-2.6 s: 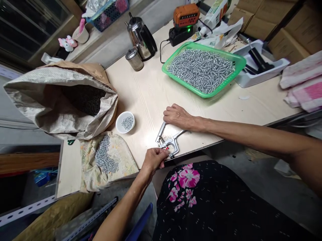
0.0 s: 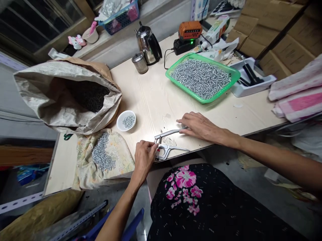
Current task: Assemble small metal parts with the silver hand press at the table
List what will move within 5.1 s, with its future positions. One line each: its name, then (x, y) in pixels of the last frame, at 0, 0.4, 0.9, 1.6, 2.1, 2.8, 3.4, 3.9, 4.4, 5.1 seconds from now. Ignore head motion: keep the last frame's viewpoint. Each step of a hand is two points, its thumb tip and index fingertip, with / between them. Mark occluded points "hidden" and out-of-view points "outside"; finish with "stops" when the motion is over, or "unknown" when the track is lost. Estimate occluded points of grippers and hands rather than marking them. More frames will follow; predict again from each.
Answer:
silver hand press: (166, 145) (165, 144) (163, 142) (162, 143) (161, 142) (159, 141) (160, 143) stops
small metal pin: hidden (159, 151) (103, 120) hidden hidden hidden hidden hidden hidden hidden
left hand: (157, 145)/(156, 145) (159, 152)/(158, 156) (102, 122)/(104, 120) (105, 149)/(106, 149) (109, 148)/(111, 148) (156, 150)/(155, 152) (160, 151)/(156, 158) (157, 154)/(153, 160) (160, 154)/(156, 159) (161, 154)/(157, 157)
right hand: (180, 132)/(178, 125) (173, 125)/(174, 128) (171, 125)/(171, 127) (171, 126)/(171, 127) (170, 144)/(170, 142) (170, 139)/(172, 143) (169, 139)/(172, 142) (170, 140)/(173, 143) (170, 140)/(172, 144) (175, 145)/(162, 126)

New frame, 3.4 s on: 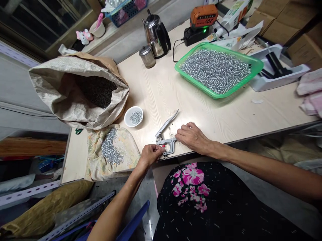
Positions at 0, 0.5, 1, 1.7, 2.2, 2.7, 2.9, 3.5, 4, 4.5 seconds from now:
silver hand press: (168, 139) (169, 140) (169, 140) (170, 141) (169, 140) (177, 138) (177, 136) (178, 136) (166, 142) (164, 142)
left hand: (168, 148)/(163, 154) (165, 151)/(161, 156) (167, 151)/(164, 155) (168, 151)/(164, 154) (164, 149)/(163, 152) (181, 142)/(177, 126) (181, 140)/(177, 128) (179, 137)/(176, 136) (151, 143)/(151, 145) (160, 149)/(158, 151)
right hand: (177, 135)/(180, 139) (179, 136)/(181, 140) (179, 137)/(180, 141) (183, 142)/(170, 122) (181, 139)/(179, 132) (183, 142)/(177, 128) (181, 136)/(179, 130) (180, 133)/(181, 135) (181, 146)/(177, 133) (181, 143)/(178, 140)

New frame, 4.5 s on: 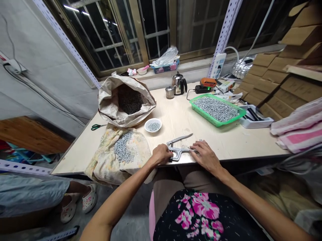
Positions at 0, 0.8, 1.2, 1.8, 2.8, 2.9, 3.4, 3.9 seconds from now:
left hand: (171, 155)/(168, 157) (156, 124)/(156, 127) (128, 138)/(129, 140) (131, 138)/(132, 140) (150, 146)/(147, 144) (150, 147)/(147, 144) (149, 147)/(148, 145) (150, 147)/(149, 146)

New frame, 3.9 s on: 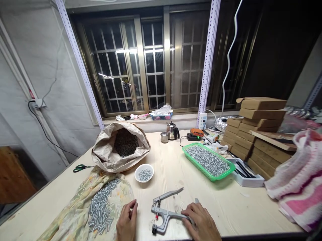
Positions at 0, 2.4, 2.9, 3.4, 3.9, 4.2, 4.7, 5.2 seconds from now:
small metal pin: (136, 203) hidden hidden hidden (158, 216) (158, 221) (157, 225) (158, 226)
left hand: (137, 205)/(136, 203) (152, 220)/(151, 214) unknown

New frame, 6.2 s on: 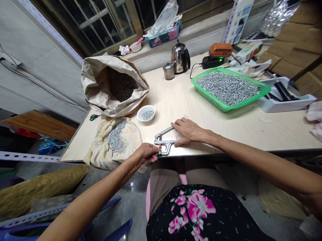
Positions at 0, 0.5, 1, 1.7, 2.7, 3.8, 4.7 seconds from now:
silver hand press: (166, 141) (168, 141) (176, 138) (178, 139) (169, 133) (171, 132) (171, 135)
small metal pin: hidden hidden hidden hidden hidden (151, 140) (165, 142)
left hand: (163, 150)/(159, 153) (165, 143)/(163, 139) (174, 144)/(175, 132) (175, 143)/(174, 143) (128, 146)/(130, 148) (150, 141)/(150, 140) (168, 143)/(163, 147)
right hand: (174, 145)/(173, 129) (174, 143)/(175, 134) (181, 145)/(179, 135) (179, 142)/(181, 143) (179, 135)/(178, 137) (183, 134)/(179, 132) (180, 135)/(180, 135)

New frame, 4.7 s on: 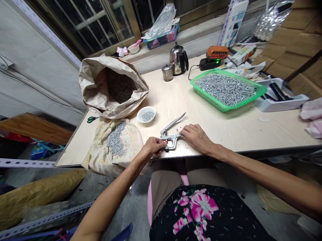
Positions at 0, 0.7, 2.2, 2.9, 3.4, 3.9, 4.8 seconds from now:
silver hand press: (172, 136) (173, 135) (174, 135) (176, 135) (176, 136) (176, 137) (182, 136)
left hand: (169, 144)/(164, 148) (170, 145)/(166, 148) (170, 144)/(171, 147) (172, 144)/(170, 146) (169, 144)/(171, 147) (170, 144)/(171, 147) (185, 138)/(182, 134)
right hand: (182, 135)/(181, 136) (183, 135)/(182, 136) (185, 134)/(184, 135) (186, 134)/(184, 136) (184, 139)/(183, 128) (186, 138)/(181, 124) (186, 138)/(187, 133)

